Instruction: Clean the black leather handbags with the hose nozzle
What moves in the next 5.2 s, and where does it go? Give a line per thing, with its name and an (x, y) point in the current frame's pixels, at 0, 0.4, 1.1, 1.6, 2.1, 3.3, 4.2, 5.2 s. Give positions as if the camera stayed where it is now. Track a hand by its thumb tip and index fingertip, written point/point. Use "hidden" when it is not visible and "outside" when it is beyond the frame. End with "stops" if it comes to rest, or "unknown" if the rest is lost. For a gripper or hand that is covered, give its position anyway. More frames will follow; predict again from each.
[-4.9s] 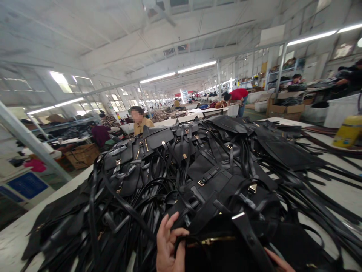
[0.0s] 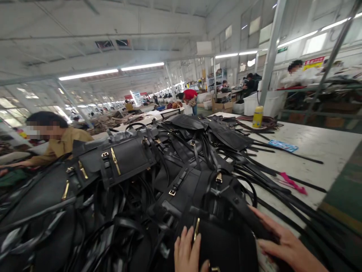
black hose nozzle: (250, 221) (211, 209) (256, 222) (295, 233) (253, 230) outside (214, 266) outside
black leather handbag with gold zipper: hidden (216, 236) (214, 240) (222, 241) (219, 250) (215, 256) (203, 255) (206, 242)
right hand: (260, 239)/(248, 208) (213, 213)/(199, 195) unknown

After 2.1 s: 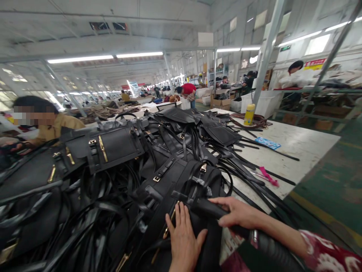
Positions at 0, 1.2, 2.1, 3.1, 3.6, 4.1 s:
black hose nozzle: (218, 212) outside (172, 237) outside (188, 254) outside
black leather handbag with gold zipper: (189, 230) (185, 235) (172, 233) (178, 223) stops
left hand: (203, 229)/(188, 207) (134, 262)/(137, 263) (129, 220)/(130, 214) outside outside outside/(144, 265)
right hand: (222, 225)/(206, 201) outside/(166, 265) (184, 271)/(170, 222) outside outside/(182, 239) outside/(171, 265)

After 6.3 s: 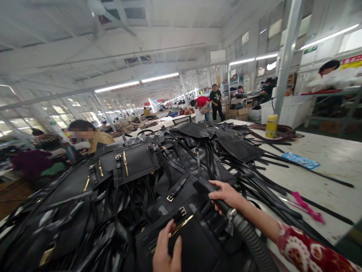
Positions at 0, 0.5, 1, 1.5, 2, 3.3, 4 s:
black hose nozzle: (215, 196) (204, 201) (244, 208) (266, 241) outside (194, 209) outside
black leather handbag with gold zipper: hidden (210, 214) (206, 221) (179, 232) (180, 236) (175, 238) (183, 248)
right hand: (210, 196)/(208, 182) (209, 206)/(205, 190) (243, 218)/(240, 192) outside/(267, 231) outside/(216, 257) (190, 212)/(188, 195) outside/(157, 252)

